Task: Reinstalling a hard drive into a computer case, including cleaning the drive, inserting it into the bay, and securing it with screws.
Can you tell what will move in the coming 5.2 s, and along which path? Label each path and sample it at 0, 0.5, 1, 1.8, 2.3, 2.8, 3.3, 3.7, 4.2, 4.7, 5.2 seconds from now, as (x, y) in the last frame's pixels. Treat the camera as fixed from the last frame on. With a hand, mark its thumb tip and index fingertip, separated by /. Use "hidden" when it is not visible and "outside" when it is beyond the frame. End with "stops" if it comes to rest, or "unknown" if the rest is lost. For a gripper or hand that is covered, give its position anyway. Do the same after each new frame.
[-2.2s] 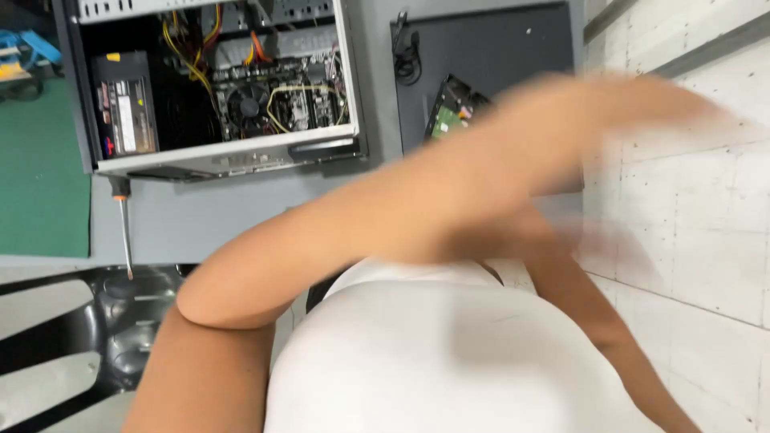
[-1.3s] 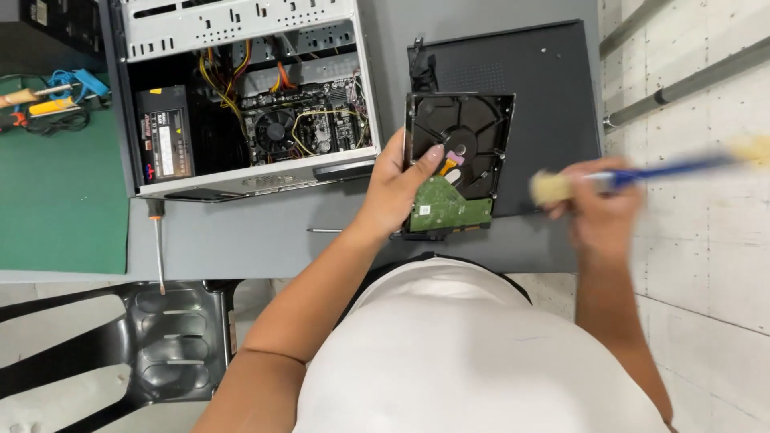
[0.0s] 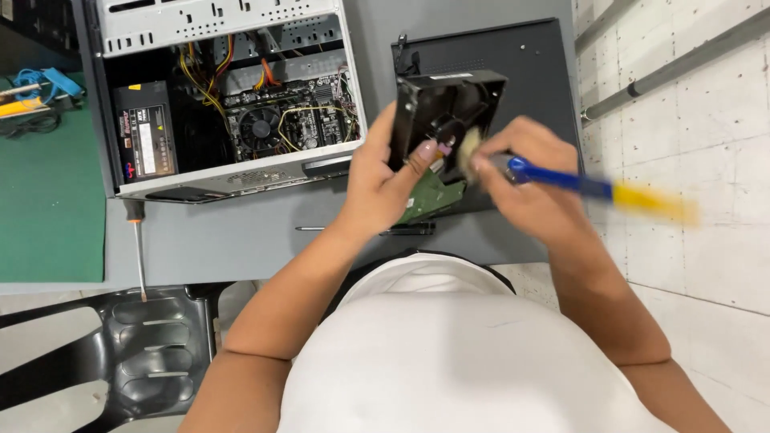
hard drive with green circuit board: (445, 138) (441, 145) (404, 107) (404, 126) (363, 163) (283, 110) (227, 76) (209, 88) (235, 89) (279, 74) (288, 63)
blue and yellow paintbrush: (568, 183) (511, 201) (493, 265) (507, 280) (498, 180) (446, 157) (434, 146) (425, 137) (414, 127) stops
left hand: (437, 148)/(424, 100) (434, 148)/(421, 108) (375, 99)/(373, 83) (396, 135)/(438, 150) (351, 162)/(378, 195) (225, 84)/(265, 110) (210, 106)/(187, 74) (212, 131)/(189, 104) (214, 74)/(190, 50) (256, 50)/(246, 44) (301, 58)/(306, 74)
right hand: (484, 148)/(488, 149) (476, 148)/(481, 145) (434, 204)/(431, 200) (420, 205)/(417, 200) (393, 158)/(397, 158) (457, 178)/(476, 162) (317, 108)/(324, 100) (266, 144)/(272, 49) (291, 170)/(268, 95) (292, 119)/(310, 105) (283, 117)/(298, 123)

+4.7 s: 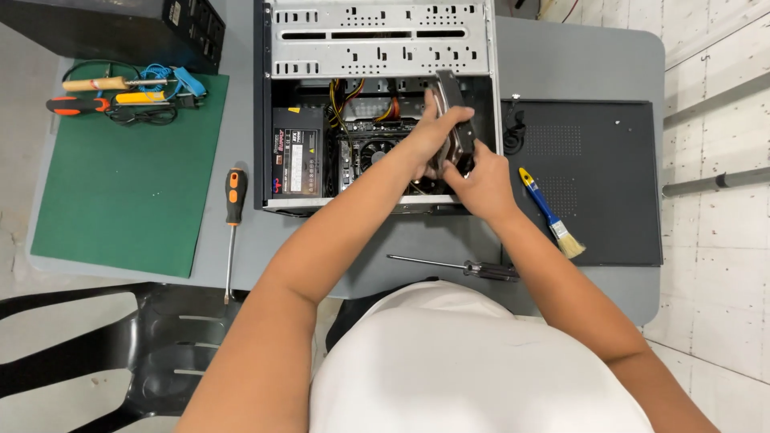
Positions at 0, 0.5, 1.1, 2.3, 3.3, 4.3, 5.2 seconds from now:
hard drive with green circuit board: (454, 123) (446, 109) (442, 106) (444, 96) (438, 91) (438, 84) (436, 85)
left hand: (476, 110)/(429, 91) (465, 109)/(447, 118) (462, 107)/(440, 104) (451, 86)/(432, 98) (445, 81)/(426, 97) (443, 80)/(428, 87) (443, 80)/(424, 88)
right hand: (446, 161)/(460, 151) (433, 157)/(440, 163) (441, 155)/(451, 155) (441, 119)/(454, 112) (446, 118)/(448, 106) (444, 95)/(452, 50) (449, 94)/(449, 60)

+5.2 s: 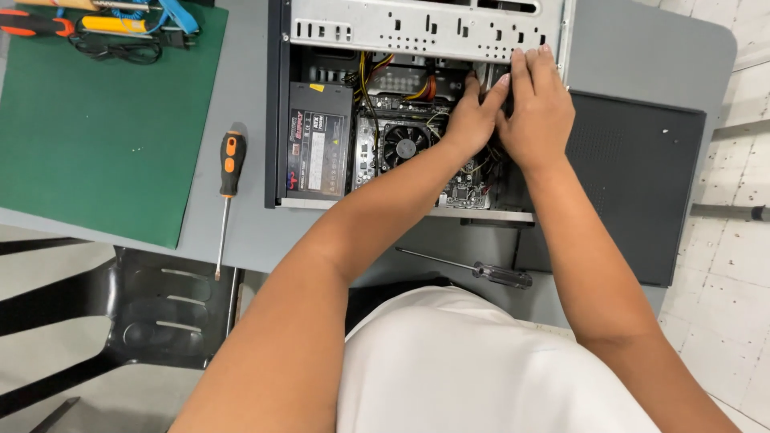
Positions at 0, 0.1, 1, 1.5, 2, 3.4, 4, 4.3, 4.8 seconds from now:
left hand: (504, 80)/(471, 77) (503, 82)/(470, 76) (508, 99)/(500, 97) (506, 93)/(494, 95) (505, 102)/(487, 92) (507, 98)/(492, 93) (508, 91)/(491, 90) (509, 90)/(495, 91) (504, 108)/(498, 100)
right hand: (505, 95)/(517, 56) (504, 96)/(516, 57) (498, 113)/(517, 63) (489, 116)/(516, 64) (489, 119)/(514, 63) (487, 111)/(512, 66) (495, 111)/(513, 64) (500, 105)/(514, 63) (485, 125)/(503, 64)

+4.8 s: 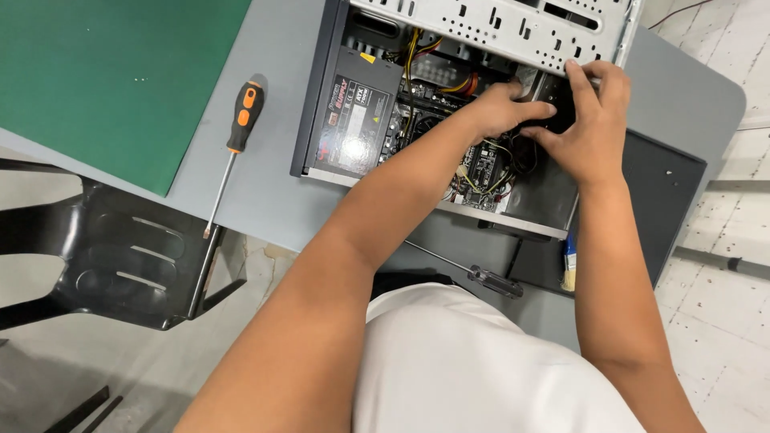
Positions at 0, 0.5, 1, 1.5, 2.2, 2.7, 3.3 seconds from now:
hard drive with green circuit board: (537, 89) (539, 90) (535, 87) (530, 94) (518, 95) (529, 95) hidden
orange and black flathead screwdriver: (232, 156) (232, 156) (232, 156) (232, 156) (232, 156) (235, 152) (733, 87)
left hand: (554, 111)/(542, 104) (558, 112)/(533, 100) (558, 105)/(523, 109) (554, 86)/(538, 105) (564, 90)/(531, 96) (250, 135)/(216, 121) (660, 137)/(684, 84)
right hand: (528, 125)/(569, 65) (526, 119)/(561, 58) (528, 116)/(569, 61) (588, 121)/(604, 66) (602, 206)/(604, 194) (563, 254)/(560, 253) outside

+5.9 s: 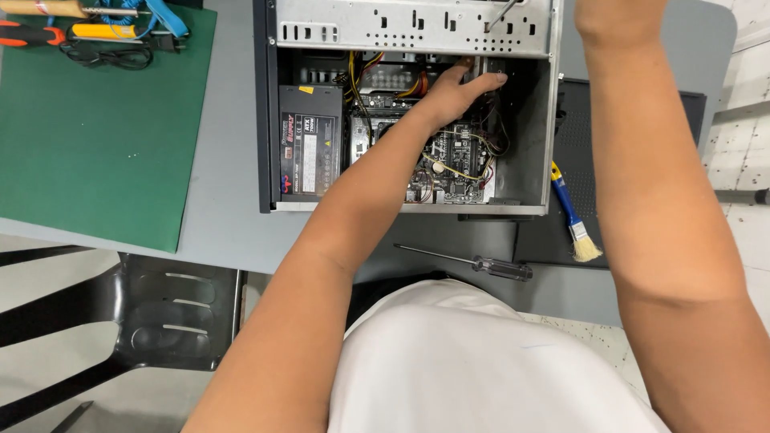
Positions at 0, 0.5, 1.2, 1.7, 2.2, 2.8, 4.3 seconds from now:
orange and black flathead screwdriver: hidden hidden (679, 114) (642, 192) (435, 185) (173, 134) hidden
screwdriver with dark translucent handle: (469, 261) (469, 261) (469, 261) (469, 261) (469, 261) (469, 261) (600, 267)
open computer case: (409, 79) (409, 79) (409, 79) (409, 79) (409, 79) (438, 87) (413, 71)
left hand: (502, 76)/(468, 64) (503, 66)/(485, 59) (509, 68)/(482, 53) (518, 65)/(473, 53) (424, 186)/(458, 181) (189, 158)/(170, 155) (628, 26)/(631, 20)

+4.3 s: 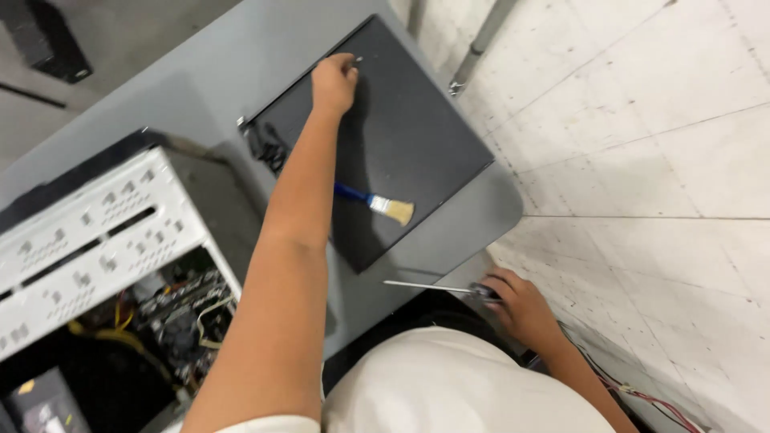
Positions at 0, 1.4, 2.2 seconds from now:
screwdriver with dark translucent handle: (463, 290) (397, 274) (394, 274)
small silver screw: (359, 58) (170, 363) (187, 354)
left hand: (353, 71)/(355, 61) (147, 376)/(165, 353) (182, 356)/(191, 345)
right hand: (484, 306)/(476, 287) (401, 325)/(381, 357) (394, 333)/(374, 315)

